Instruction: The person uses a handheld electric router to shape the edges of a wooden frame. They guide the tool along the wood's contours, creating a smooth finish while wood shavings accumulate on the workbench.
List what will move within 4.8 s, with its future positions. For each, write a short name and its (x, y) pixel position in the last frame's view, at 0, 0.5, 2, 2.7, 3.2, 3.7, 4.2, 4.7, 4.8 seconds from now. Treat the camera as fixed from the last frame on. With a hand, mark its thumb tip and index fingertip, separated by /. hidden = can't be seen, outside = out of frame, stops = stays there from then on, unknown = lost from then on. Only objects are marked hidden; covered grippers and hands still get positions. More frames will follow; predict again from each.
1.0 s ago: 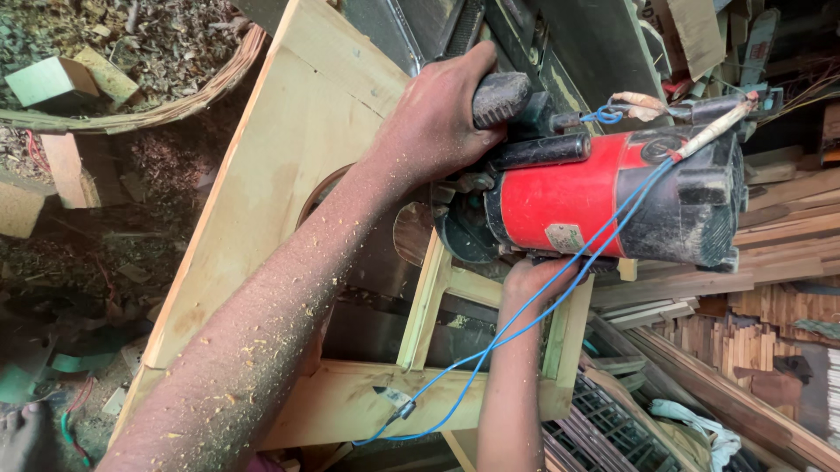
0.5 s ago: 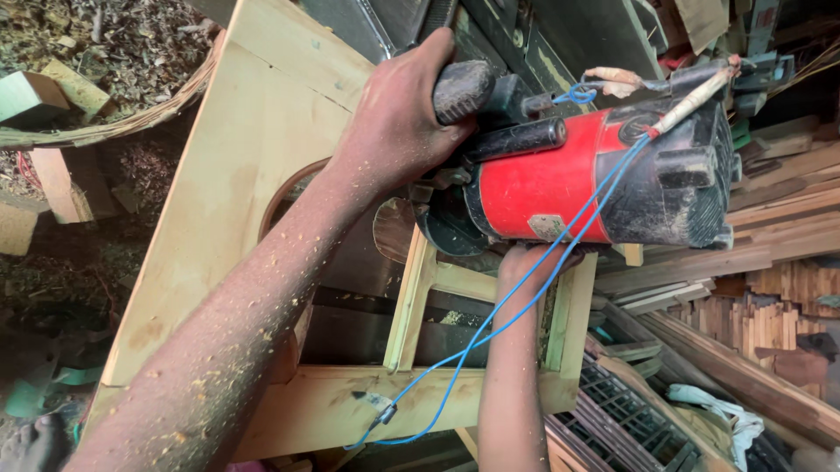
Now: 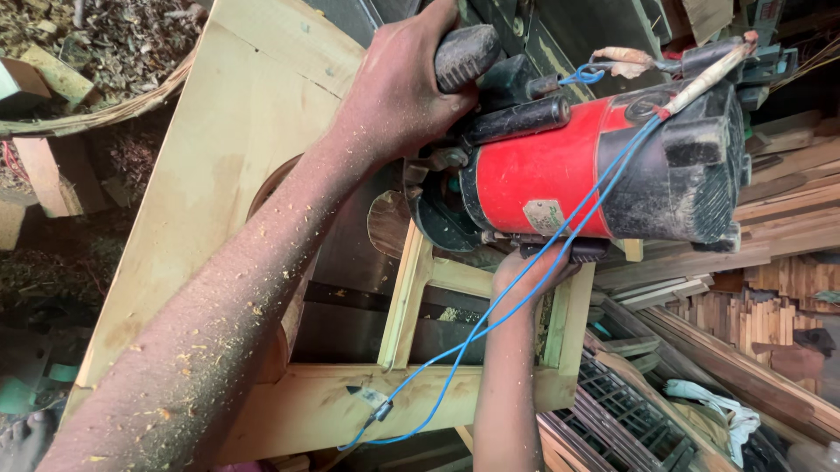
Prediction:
red and black electric router: (570, 165) (573, 169) (569, 175) (567, 186) (567, 189) (565, 192) (574, 185) (575, 171) (574, 171)
left hand: (470, 87)/(457, 34) (467, 92)/(457, 48) (463, 106)/(463, 50) (463, 115)/(453, 75) (464, 121)/(455, 77) (465, 114)/(457, 69) (469, 112)/(463, 61) (468, 103)/(464, 42) (467, 103)/(463, 41)
right hand: (548, 223)/(562, 212) (575, 227)/(582, 218) (575, 233)/(580, 214) (571, 240)/(577, 221) (569, 240)/(578, 223) (562, 257)/(572, 256) (563, 238)/(562, 223) (572, 229)/(573, 223) (575, 230)/(576, 224)

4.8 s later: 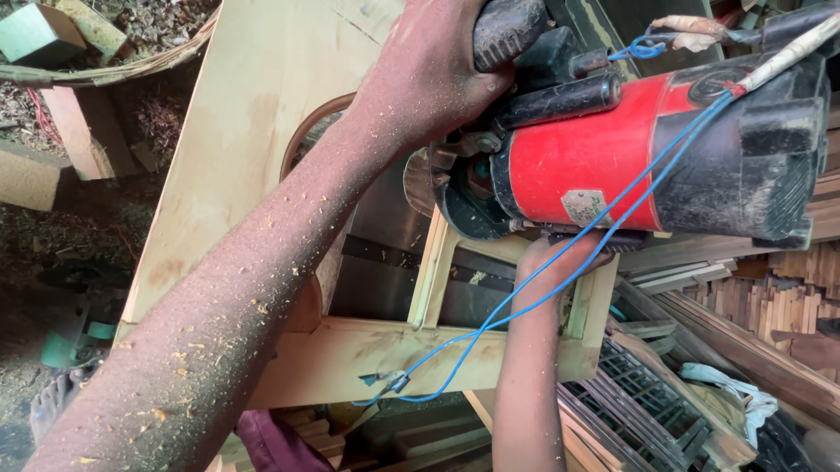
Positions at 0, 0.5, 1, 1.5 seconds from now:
left hand: (500, 70)/outside (506, 65)/outside (510, 54)/outside (513, 54)/outside
right hand: (607, 217)/(607, 210) (616, 222)/(624, 207) (608, 216)/(619, 203) (624, 214)/(624, 193)

